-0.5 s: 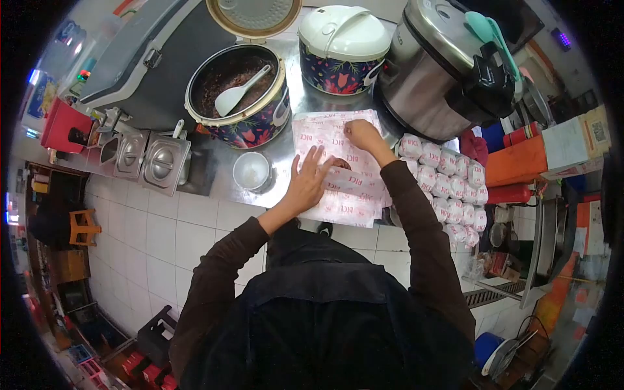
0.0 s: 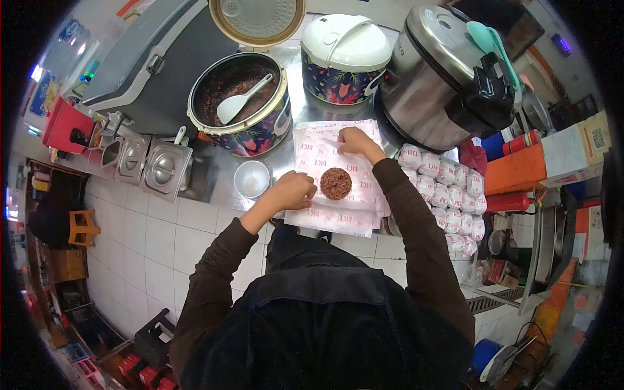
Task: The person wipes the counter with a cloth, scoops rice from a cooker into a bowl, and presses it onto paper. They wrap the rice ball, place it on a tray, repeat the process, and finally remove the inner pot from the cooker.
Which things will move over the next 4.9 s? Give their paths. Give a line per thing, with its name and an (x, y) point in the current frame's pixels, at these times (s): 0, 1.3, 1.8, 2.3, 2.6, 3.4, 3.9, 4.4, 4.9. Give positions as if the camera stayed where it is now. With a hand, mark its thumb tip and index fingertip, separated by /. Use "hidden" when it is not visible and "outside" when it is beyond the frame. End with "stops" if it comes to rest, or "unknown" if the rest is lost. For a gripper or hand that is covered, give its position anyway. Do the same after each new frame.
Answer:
pink-printed rice wrapping paper: (336, 177) (335, 185) (338, 181) (338, 180) (337, 182) (340, 176) (327, 178) (358, 156) (343, 170)
left hand: (310, 204)/(306, 198) (315, 200)/(321, 187) (320, 181)/(322, 174) (322, 176)/(325, 171) (319, 184)/(323, 180) (337, 185)/(338, 179) (326, 188)/(318, 175) (338, 204)/(326, 174) (281, 190)/(261, 165)
right hand: (341, 149)/(343, 144) (350, 202)/(351, 194) (356, 182)/(363, 169) (356, 181)/(357, 176) (352, 196)/(351, 190) (351, 184)/(349, 179) (332, 188)/(333, 171) (358, 150)/(373, 141) (352, 159)/(365, 151)

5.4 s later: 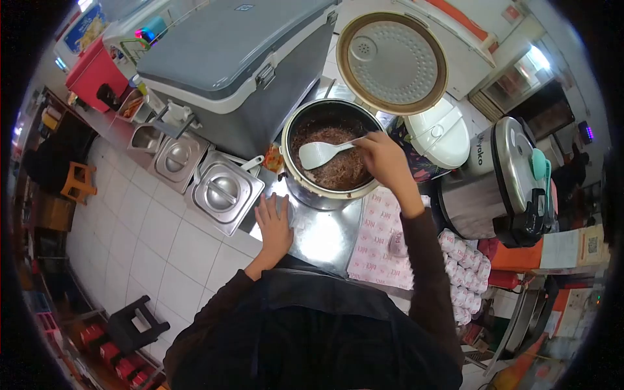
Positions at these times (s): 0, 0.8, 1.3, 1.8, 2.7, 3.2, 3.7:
white rice paddle: (327, 151) (459, 147) (444, 134) (444, 134) (444, 134) hidden hidden
metal inner pot with brown rice: (333, 147) (333, 147) (336, 146) (336, 149) (341, 140) (395, 61) (230, 4)
left hand: (292, 228)/(286, 198) (271, 174)/(265, 158) (295, 161)/(277, 128) (278, 148)/(275, 131) (235, 171)/(239, 186) (210, 166)/(214, 171) (175, 180)/(170, 177)
right hand: (363, 153)/(359, 144) (462, 158)/(461, 154) (382, 153)/(390, 164) (385, 159)/(387, 166) (396, 144)/(399, 156) outside outside

